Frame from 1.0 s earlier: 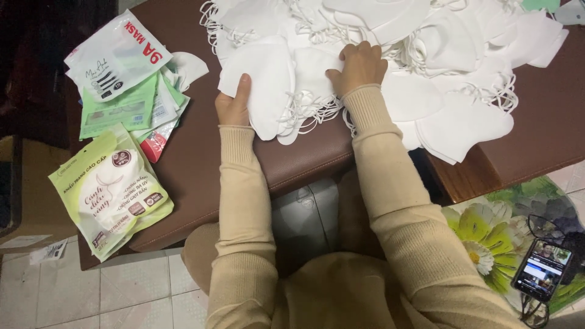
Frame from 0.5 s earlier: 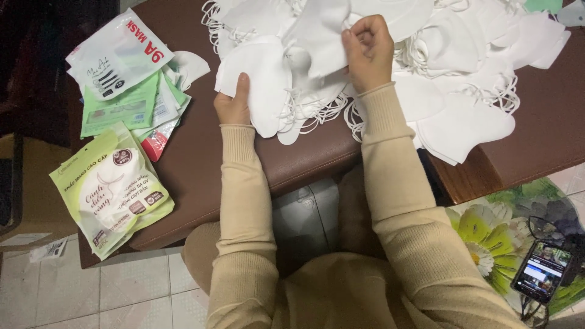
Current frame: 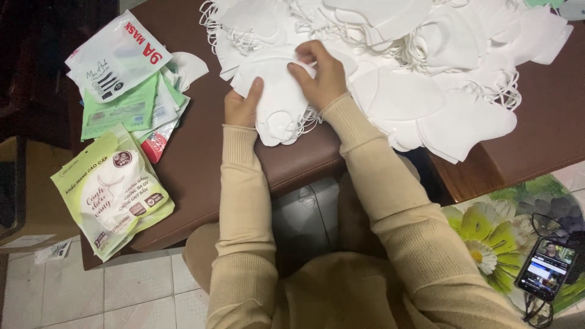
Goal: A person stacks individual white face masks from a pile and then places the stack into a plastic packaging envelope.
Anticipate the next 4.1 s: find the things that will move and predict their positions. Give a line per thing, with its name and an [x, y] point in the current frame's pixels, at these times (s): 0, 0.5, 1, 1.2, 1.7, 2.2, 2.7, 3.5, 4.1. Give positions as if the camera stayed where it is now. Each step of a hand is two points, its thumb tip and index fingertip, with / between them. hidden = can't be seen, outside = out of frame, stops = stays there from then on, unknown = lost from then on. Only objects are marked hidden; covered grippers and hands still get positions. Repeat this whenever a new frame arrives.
stack of white face masks: [270, 99] [264, 92] [257, 89] [258, 93] [260, 90] [260, 90] [265, 98] [258, 89] [266, 93]
white face mask: [283, 82] [266, 82] [259, 79] hidden hidden hidden hidden hidden hidden
white face mask: hidden [318, 70] [328, 31] [293, 58] [262, 79] [262, 78] hidden hidden hidden
white face mask: hidden hidden hidden hidden [314, 72] [313, 72] [282, 76] [260, 74] hidden
white face mask: hidden hidden hidden hidden hidden hidden hidden [313, 56] [266, 75]
left hand: [255, 77]/[259, 74] [246, 76]/[247, 70] [241, 75]/[238, 69] [243, 74]/[246, 73] [242, 75]/[241, 69] [242, 75]/[239, 68] [244, 73]/[248, 70] [242, 75]/[239, 69] [256, 79]/[254, 72]
right hand: [295, 63]/[301, 54] [328, 73]/[341, 59] [347, 31]/[354, 33] [317, 47]/[325, 43] [323, 70]/[338, 52] [338, 61]/[336, 55] [306, 52]/[310, 50] [333, 52]/[337, 50] [289, 65]/[297, 51]

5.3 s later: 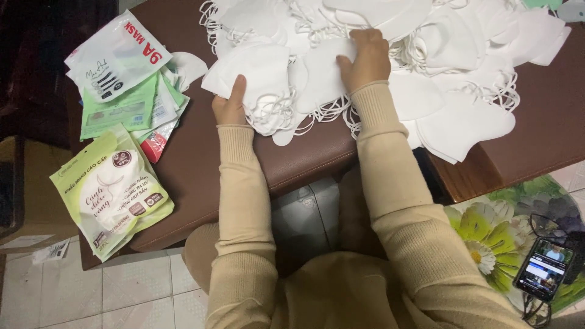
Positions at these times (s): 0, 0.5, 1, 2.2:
stack of white face masks: [255, 86] [255, 86] [254, 86] [271, 95]
white face mask: [324, 73] [322, 73] [325, 47] [285, 81]
left hand: [242, 77]/[240, 72] [243, 77]/[238, 71] [245, 77]/[239, 72] [264, 83]/[260, 83]
right hand: [341, 56]/[352, 33] [339, 66]/[355, 52] [340, 41]/[349, 30] [303, 59]/[313, 47]

